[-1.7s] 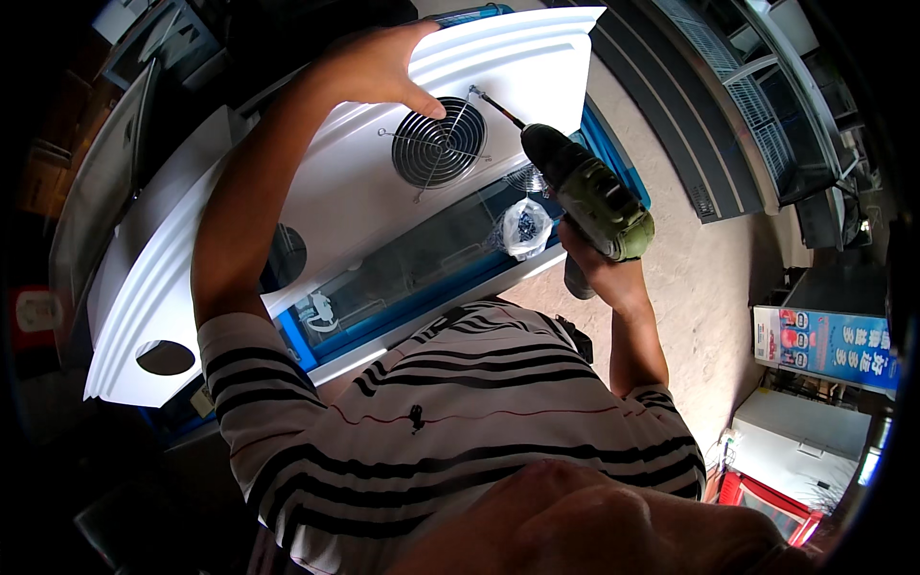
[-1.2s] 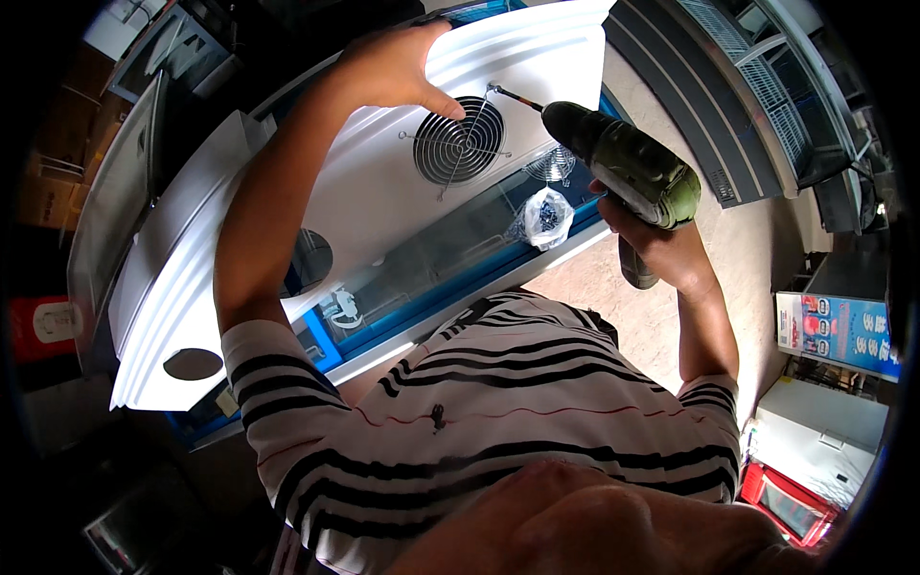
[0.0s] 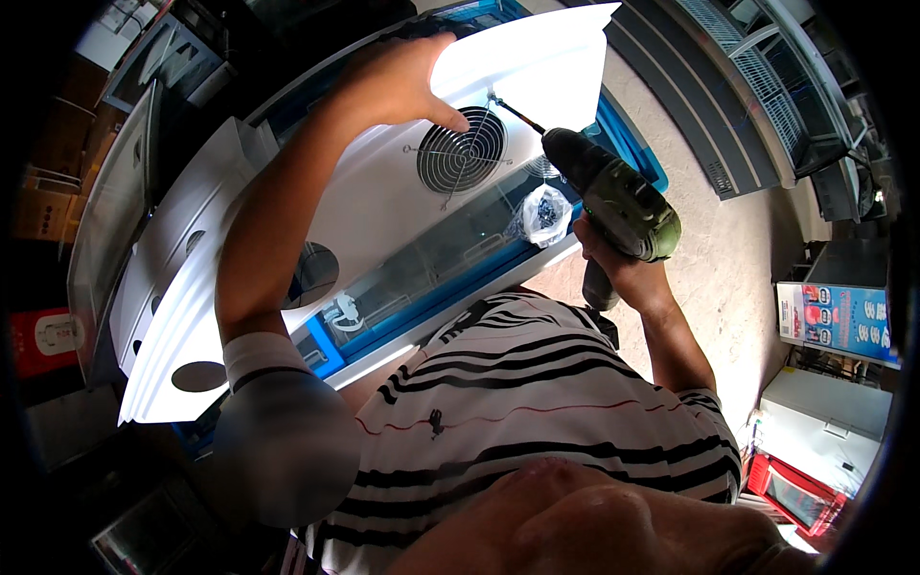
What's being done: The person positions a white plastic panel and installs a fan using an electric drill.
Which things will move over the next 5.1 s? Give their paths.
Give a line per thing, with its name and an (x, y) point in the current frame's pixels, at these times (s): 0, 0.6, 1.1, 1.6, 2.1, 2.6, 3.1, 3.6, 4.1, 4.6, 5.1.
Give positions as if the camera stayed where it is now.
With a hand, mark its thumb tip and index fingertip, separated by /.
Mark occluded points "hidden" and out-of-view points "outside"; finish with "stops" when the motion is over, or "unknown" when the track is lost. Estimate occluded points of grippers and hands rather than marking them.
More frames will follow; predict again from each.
white plastic panel with round holes: (374, 201) (373, 203) (375, 203) (376, 205) (368, 212) (397, 221) (401, 226) (408, 234) (422, 259) (426, 291) (441, 294)
green cordless drill: (621, 206) (621, 210) (614, 212) (615, 208) (611, 228) (619, 258) (621, 273) (626, 286) (639, 296) (652, 301) (651, 306)
round wire fan guard: (460, 149) (460, 151) (461, 152) (462, 152) (521, 142) (516, 166) (529, 176) (535, 182) (534, 193) (532, 203) (531, 214)
black square fan: hidden hidden hidden hidden hidden hidden hidden hidden (517, 156) (514, 202) (522, 196)
left hand: (456, 120)/(442, 42) (456, 120)/(442, 42) (457, 122)/(445, 42) (458, 126)/(445, 43) (459, 139)/(455, 67) (471, 69)/(467, 114) (481, 99)/(490, 136) (500, 115)/(510, 145) (502, 149)/(516, 165) (518, 202)/(517, 197) (513, 191)/(537, 190)
right hand: (576, 232)/(581, 215) (575, 230)/(581, 219) (569, 234)/(578, 217) (566, 230)/(573, 216) (565, 245)/(568, 232) (574, 268)/(578, 254) (577, 277)/(581, 269) (592, 292)/(591, 278) (591, 308)/(595, 288) (613, 319)/(613, 303) (614, 325)/(613, 307)

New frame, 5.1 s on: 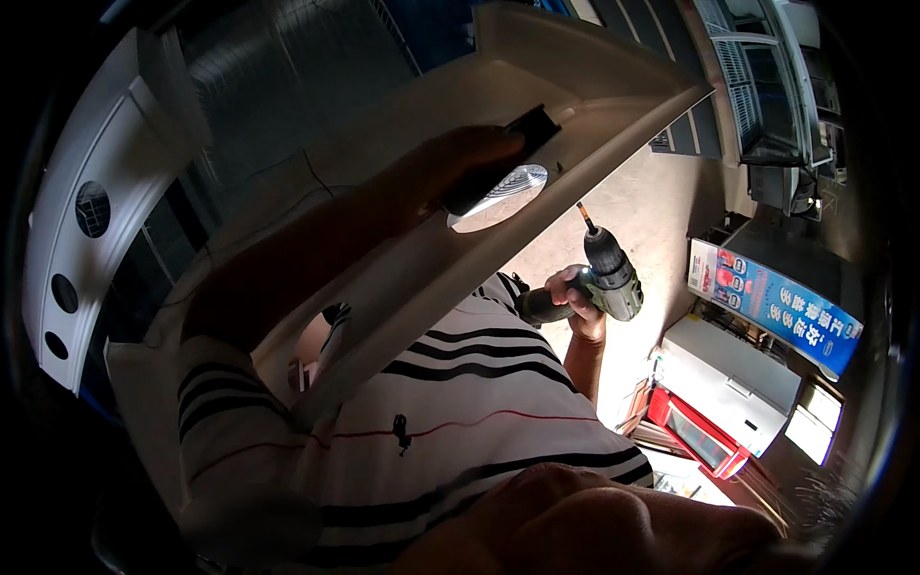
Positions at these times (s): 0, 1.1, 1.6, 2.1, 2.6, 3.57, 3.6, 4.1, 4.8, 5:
white plastic panel with round holes: (388, 273) (381, 255) (379, 256) (376, 255) (372, 242) (401, 185) (400, 185) (374, 232) (379, 271) (384, 275)
green cordless drill: (608, 283) (602, 271) (603, 270) (602, 264) (603, 263) (576, 244) (576, 243) (564, 212) (577, 218) (583, 221)
round wire fan guard: (515, 181) hidden hidden hidden hidden (476, 154) (475, 153) (483, 160) hidden hidden
black square fan: (506, 155) (470, 150) (474, 150) (468, 145) (464, 148) (427, 128) (426, 127) (437, 141) (472, 161) (476, 161)
left hand: (502, 152)/(521, 147) (487, 144)/(467, 122) (492, 149)/(468, 128) (486, 143)/(460, 125) (481, 156)/(455, 130) (450, 140)/(431, 132) (452, 140)/(432, 132) (446, 174)/(446, 131) (501, 139)/(496, 109) (502, 141)/(515, 116)
right hand: (567, 297)/(566, 275) (563, 290)/(563, 280) (565, 288)/(563, 281) (563, 283)/(561, 275) (567, 281)/(558, 262) (542, 263)/(538, 241) (542, 263)/(538, 241) (545, 242)/(523, 229) (563, 244)/(549, 238) (570, 248)/(554, 240)

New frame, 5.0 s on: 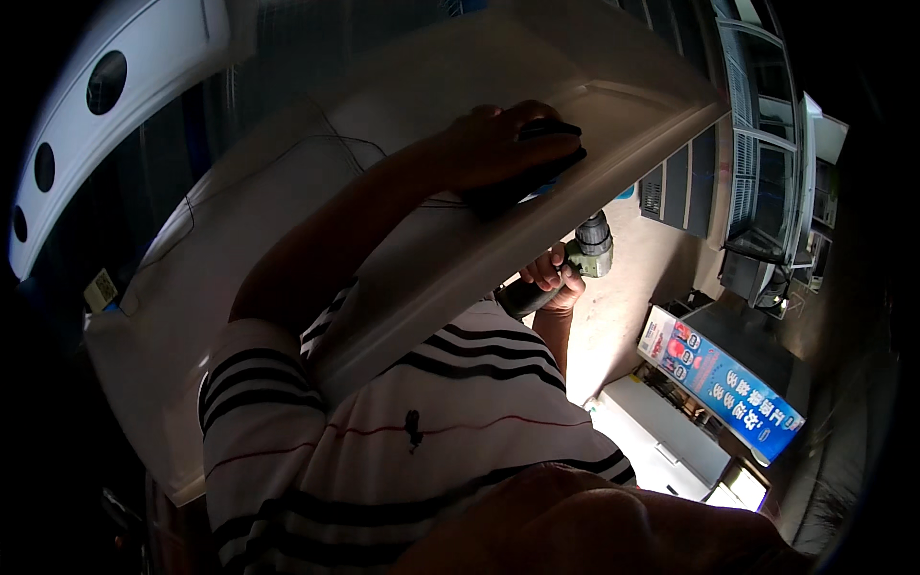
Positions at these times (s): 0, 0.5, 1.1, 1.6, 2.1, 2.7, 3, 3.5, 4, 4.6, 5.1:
white plastic panel with round holes: (400, 244) (403, 232) (411, 200) (409, 197) (410, 200) (423, 203) (401, 208) (385, 233) (395, 233) (365, 175) (379, 172)
green cordless drill: (589, 252) (595, 256) (601, 263) (604, 266) (607, 271) (644, 279) (591, 187) (577, 194) (602, 195) stops
black square fan: (525, 165) (519, 164) (478, 151) (463, 157) (486, 156) (514, 155) (507, 155) (511, 163) (515, 164) (511, 158) (543, 144)
left hand: (559, 155)/(571, 138) (552, 148)/(567, 126) (563, 128)/(536, 115) (551, 126)/(535, 118) (555, 135)/(535, 127) (570, 173)/(529, 117) (504, 193)/(492, 118) (491, 215)/(486, 127) (499, 219)/(489, 132) (515, 256)/(506, 196) (473, 144)/(436, 114)
right hand: (571, 273)/(558, 262) (567, 271)/(553, 261) (551, 272)/(541, 262) (550, 272)/(546, 260) (551, 271)/(564, 255) (600, 274)/(606, 255) (570, 204)/(592, 191) (572, 175)/(595, 159) (540, 176)/(517, 163) (515, 161)/(496, 140) (515, 119)/(500, 110)

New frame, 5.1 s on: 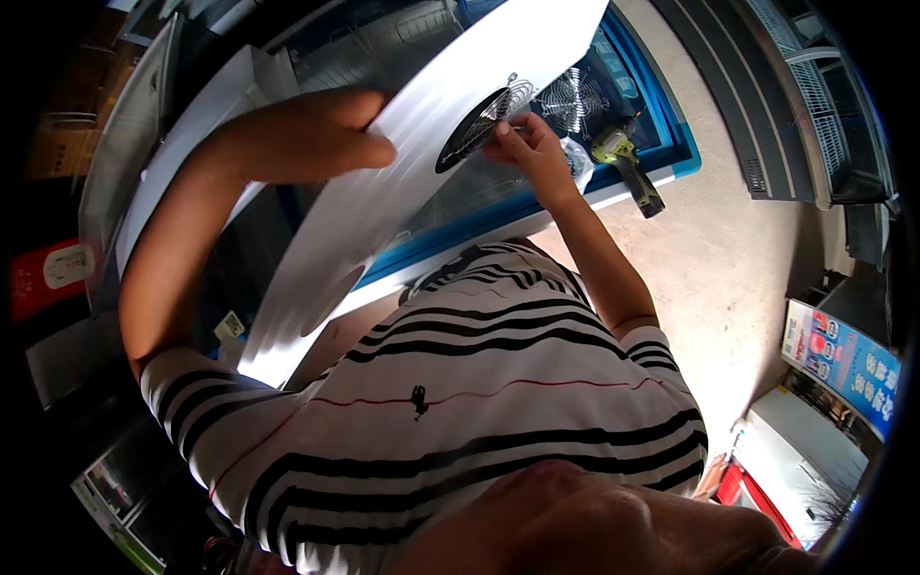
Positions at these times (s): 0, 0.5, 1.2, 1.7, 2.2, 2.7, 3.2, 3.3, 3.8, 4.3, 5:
white plastic panel with round holes: (385, 201) (337, 184) (297, 151) (301, 148) (304, 146) (305, 150) (305, 151) (303, 150) (304, 142) (305, 150) (297, 151)
round wire fan guard: (500, 109) (469, 94) (416, 49) (395, 48) (385, 42) (380, 42) (379, 46) (379, 46) (390, 45) (377, 47) (365, 49)
black square fan: (469, 134) (430, 99) (378, 53) (389, 49) (382, 43) (378, 44) (378, 46) (377, 46) (391, 45) (372, 48) (364, 50)
left hand: (394, 157)/(384, 149) (323, 89)/(324, 75) (279, 38)/(299, 33) (316, 40)/(319, 12) (310, 48)/outside (309, 48)/outside (310, 45)/outside (309, 48)/outside (332, 37)/outside (321, 37)/outside (313, 39)/outside
right hand: (502, 127)/(497, 125) (496, 110)/(496, 123) (450, 68)/(442, 87) (424, 76)/(410, 102) (398, 83)/(411, 114) (409, 96)/(400, 56) (405, 99)/(399, 61) (406, 100)/(399, 61) (409, 99)/(404, 59) (414, 99)/(418, 59) (575, 168)/(569, 161)

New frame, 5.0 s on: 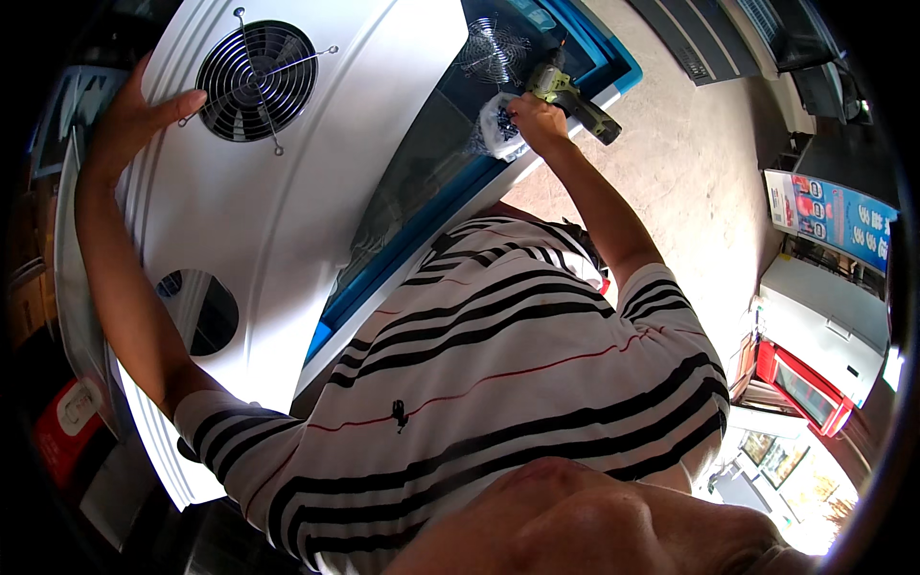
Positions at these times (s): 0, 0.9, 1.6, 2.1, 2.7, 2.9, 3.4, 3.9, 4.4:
white plastic panel with round holes: (230, 216) (235, 216) (257, 221) stops
round wire fan guard: (257, 82) (266, 82) (275, 100) stops
black square fan: (256, 83) (266, 83) (275, 101) stops
left hand: (198, 98)/(171, 47) (206, 106)/(175, 49) (205, 123)/(170, 58) (208, 119)/(169, 60) (213, 115)/(174, 56) (209, 117)/(167, 53) (211, 115)/(171, 50) (218, 118)/(176, 56) (206, 122)/(171, 55)
right hand: (518, 117)/(510, 111) (545, 67)/(544, 69) (568, 32)/(570, 40) (562, 27)/(559, 31) (553, 30)/(554, 38) (550, 38)/(552, 46) (559, 68)/(564, 70) (549, 32)/(556, 41) (548, 31)/(553, 35)

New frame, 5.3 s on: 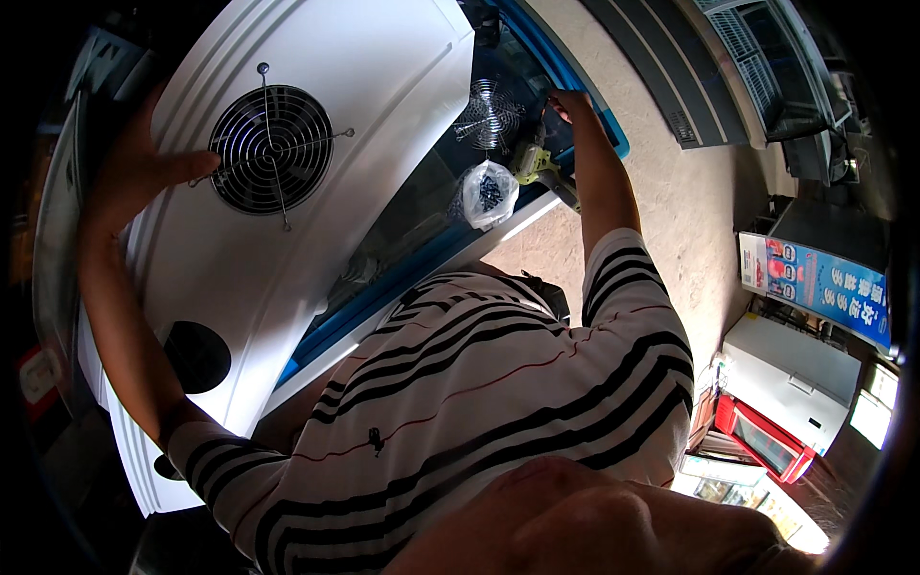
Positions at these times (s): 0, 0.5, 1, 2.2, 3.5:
white plastic panel with round holes: (241, 270) (242, 274) (243, 274) (241, 283) (253, 289)
green cordless drill: (538, 165) (539, 165) (535, 161) (488, 326) (476, 325)
round wire fan guard: (272, 149) (268, 153) (274, 150) (288, 151) (307, 164)
black square fan: (272, 151) (268, 154) (274, 152) (288, 153) (306, 164)
left hand: (209, 165)/(183, 80) (207, 167)/(178, 80) (213, 166)/(191, 81) (227, 167)/(190, 77) (251, 177)/(218, 78)
right hand: (549, 91)/(550, 100) (543, 180)/(546, 147) (544, 180)/(557, 150) (492, 333)/(484, 305) (492, 327)/(486, 290)

